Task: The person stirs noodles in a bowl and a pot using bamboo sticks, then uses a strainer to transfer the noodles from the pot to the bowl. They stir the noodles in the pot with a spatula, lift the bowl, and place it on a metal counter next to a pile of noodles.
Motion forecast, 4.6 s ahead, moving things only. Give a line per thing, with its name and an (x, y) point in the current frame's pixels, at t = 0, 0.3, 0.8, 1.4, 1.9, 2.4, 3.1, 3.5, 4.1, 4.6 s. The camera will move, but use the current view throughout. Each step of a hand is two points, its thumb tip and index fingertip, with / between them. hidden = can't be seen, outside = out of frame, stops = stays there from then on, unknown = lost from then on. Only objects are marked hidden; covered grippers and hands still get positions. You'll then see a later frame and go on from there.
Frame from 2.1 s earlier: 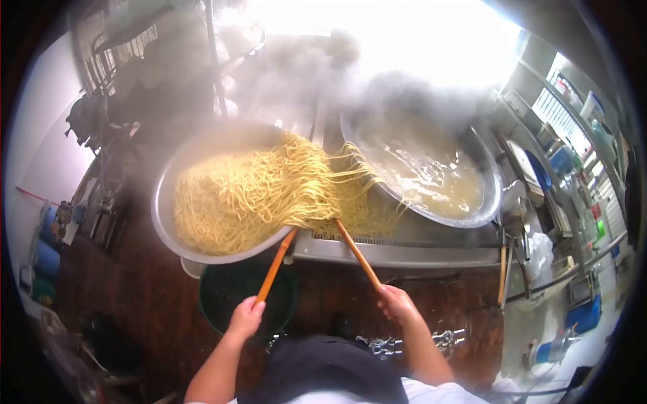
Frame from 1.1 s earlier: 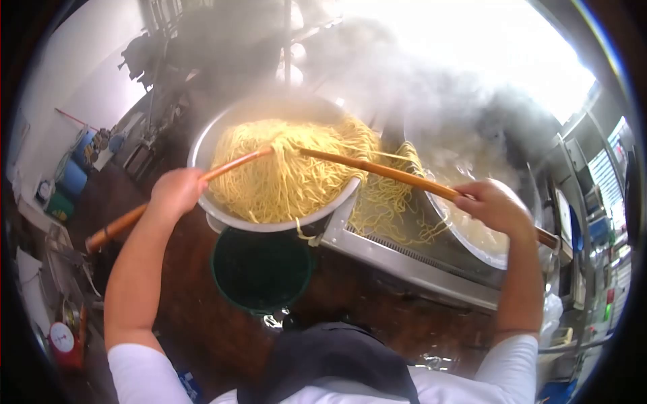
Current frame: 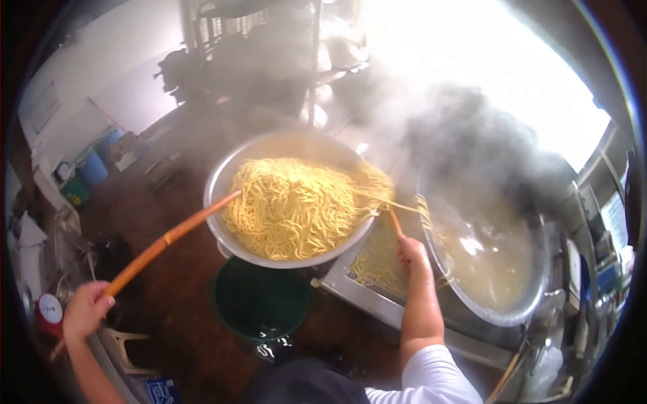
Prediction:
thin bamboo stick: (154, 250) (156, 292) (166, 275) (162, 298) (207, 345) (223, 339) (470, 361) (553, 377) (524, 394) outside
thick bamboo stick: (398, 228) (381, 204) (385, 222) (340, 249) (265, 164) (445, 188) (514, 374) (555, 389) (525, 400) outside
left hand: (110, 302)/(110, 292) (124, 341)/(126, 333) (133, 313)/(136, 304) (153, 335)/(160, 336) (187, 373)/(194, 374) (177, 362)/(184, 364) (429, 397)/(425, 395) outside outside outside
right hand: (400, 236)/(398, 245) (394, 221)/(391, 225) (364, 229)/(372, 228) (302, 267)/(304, 260) (219, 197)/(227, 193) (475, 205)/(476, 178) outside unknown

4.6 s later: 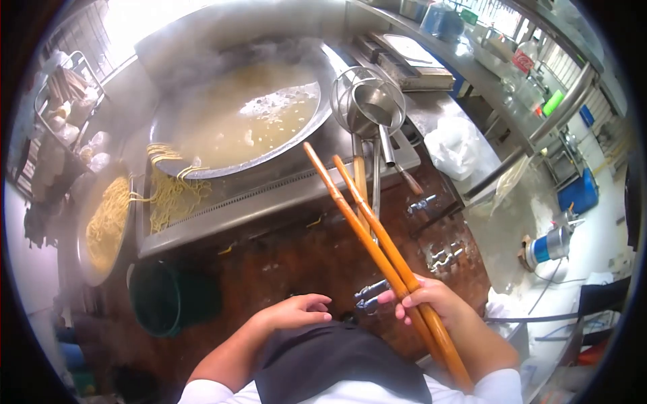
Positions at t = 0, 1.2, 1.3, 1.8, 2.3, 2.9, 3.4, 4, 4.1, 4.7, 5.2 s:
thin bamboo stick: (376, 252) (303, 163) (320, 147) (336, 135) stops
thick bamboo stick: (392, 252) (315, 182) (315, 177) (286, 189) stops
wooden-handled mesh strainer: (358, 157) (358, 157) (358, 157) (358, 150) (350, 140) (321, 137) (375, 147) (362, 157) (362, 156) (356, 157) (371, 151)
steel dipper with short handle: (376, 107) (376, 107) (376, 107) (378, 108) (398, 90) (397, 94) (385, 94) (367, 114) (371, 107) (363, 109) (368, 105)
long steel wire skimmer: (376, 172) (376, 172) (376, 172) (376, 172) (376, 172) (376, 172) (376, 172) (376, 172) (376, 172) (413, 103) (449, 92)
left hand: (328, 315)/(329, 300) (307, 206)/(300, 198) (307, 204)/(300, 199) (359, 206)/(364, 212) (368, 197)/(362, 197) (337, 209)/(331, 211) (381, 209)/(375, 207) (371, 223)/(364, 218) (368, 223)/(362, 218) (361, 228)/(354, 223) (375, 199)/(374, 198)
right hand: (408, 302)/(391, 275) (403, 212)/(399, 214) (409, 195)/(400, 200) (383, 131)/(380, 137) (410, 123)/(411, 124) (394, 125)/(396, 125) (397, 128)/(398, 130) (399, 143)/(395, 151) (401, 165)/(401, 170) (420, 175)/(423, 177) (451, 180)/(454, 182)

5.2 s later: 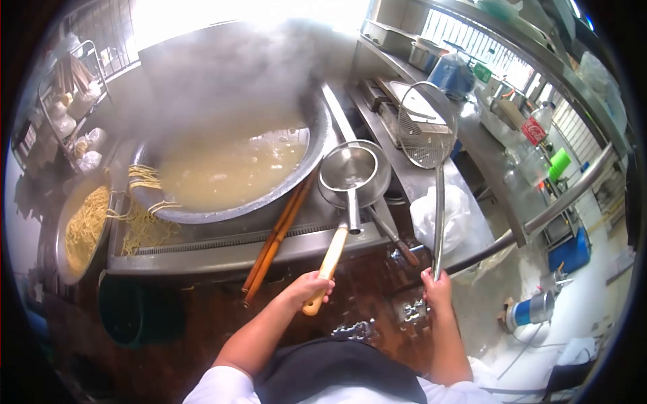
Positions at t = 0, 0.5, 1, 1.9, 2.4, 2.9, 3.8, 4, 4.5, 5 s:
long steel wire skimmer: (440, 174) (422, 166) (417, 132) (77, 250) (67, 218) (222, 103) (161, 155) (149, 161) (111, 177) (96, 198)
left hand: (333, 283)/(333, 279) (311, 276)/(313, 283) (250, 320)/(250, 322) (154, 352)/(162, 339) unknown
right hand: (423, 270)/(427, 272) (408, 269)/(411, 272) (396, 248)/(397, 252) (164, 336)/(174, 342) (157, 276)/(169, 281) (268, 152)/(274, 154) (208, 192)/(213, 193) (196, 203)/(201, 204) (156, 227)/(159, 229) (140, 243)/(147, 244)

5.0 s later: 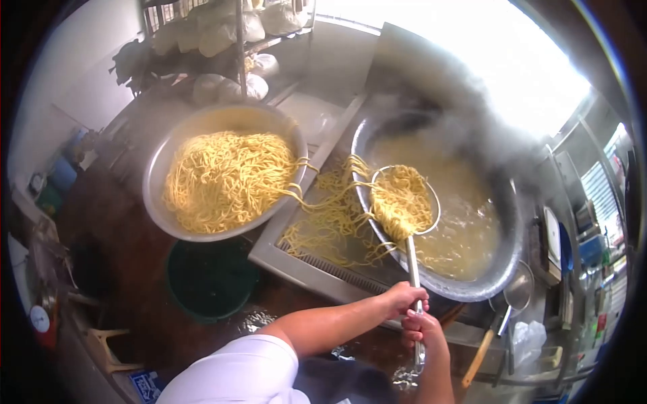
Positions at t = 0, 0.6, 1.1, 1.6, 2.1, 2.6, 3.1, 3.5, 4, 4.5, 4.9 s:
long steel wire skimmer: (409, 240) (314, 171) (238, 146) (483, 201) (491, 214) (444, 205) (426, 223) (395, 216) (297, 159) (513, 219) (486, 240)
left hand: (428, 293)/(426, 296) (362, 232)/(369, 236) (236, 338)/(239, 343) (232, 324)/(231, 327) (256, 331)/(254, 334) (261, 335)/(259, 337) (248, 323)/(244, 326) (224, 328)/(224, 332) (209, 342)/(209, 345) (234, 333)/(232, 335) (259, 330)/(257, 332)
right hand: (411, 310)/(416, 311) (347, 272)/(353, 274) (299, 250)/(308, 230) (469, 297)/(478, 290) (486, 247)/(484, 251) (449, 252)/(451, 252) (436, 291)/(429, 287) (405, 306)/(403, 299) (339, 271)/(354, 256) (488, 281)/(497, 277) (482, 290)/(486, 287)

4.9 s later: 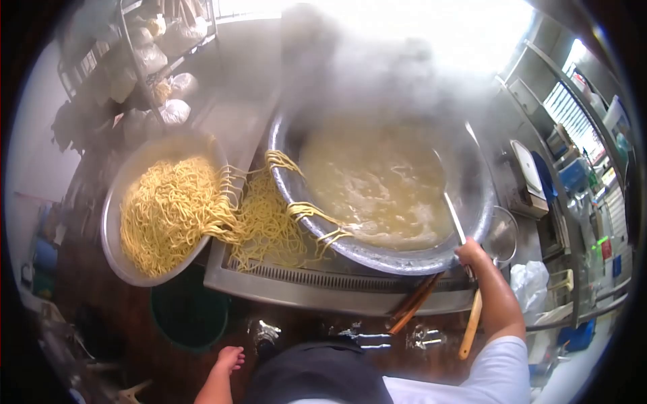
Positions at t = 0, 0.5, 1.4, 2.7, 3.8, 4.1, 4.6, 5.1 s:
long steel wire skimmer: (447, 197) (393, 236) (261, 220) (450, 162) (316, 197) (224, 207) (321, 150) (479, 171)
left hand: (241, 347)/(241, 349) (237, 345)/(236, 348) (215, 376)/(217, 379) (240, 350)/(241, 353) (225, 339)/(225, 341) (216, 367)/(218, 370) (215, 351)/(216, 352) (228, 348)/(229, 351)
right hand: (455, 252)/(461, 247) (421, 303)/(419, 298) (320, 328)/(321, 313) (458, 205)/(458, 205) (357, 288)/(347, 280) (279, 318)/(284, 306) (360, 274)/(373, 263) (477, 223)/(483, 220)

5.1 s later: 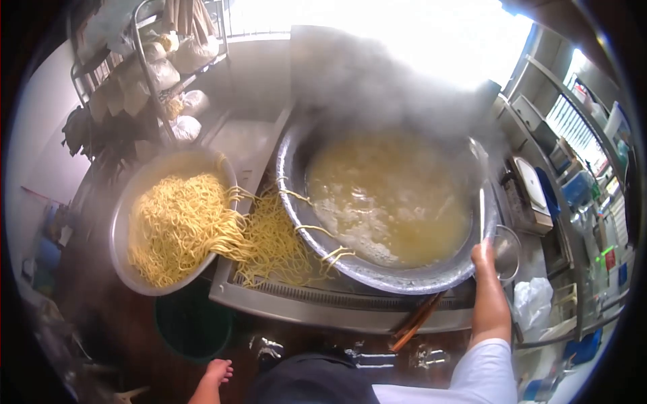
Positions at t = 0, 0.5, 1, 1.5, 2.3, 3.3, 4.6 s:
long steel wire skimmer: (481, 192) (399, 219) (337, 238) (214, 221) (486, 207) (359, 262) (481, 188)
left hand: (230, 360)/(231, 363) (239, 357)/(239, 359) (222, 361)/(223, 363) (219, 385)/(221, 387) (277, 232)/(282, 233) (178, 175)/(177, 173) (210, 359)/(211, 363)
right hand: (479, 242)/(485, 239) (413, 271)/(417, 270) (367, 315)/(360, 310) (262, 325)/(271, 316) (487, 264)/(498, 257) (397, 348)/(386, 341) (474, 257)/(484, 251)

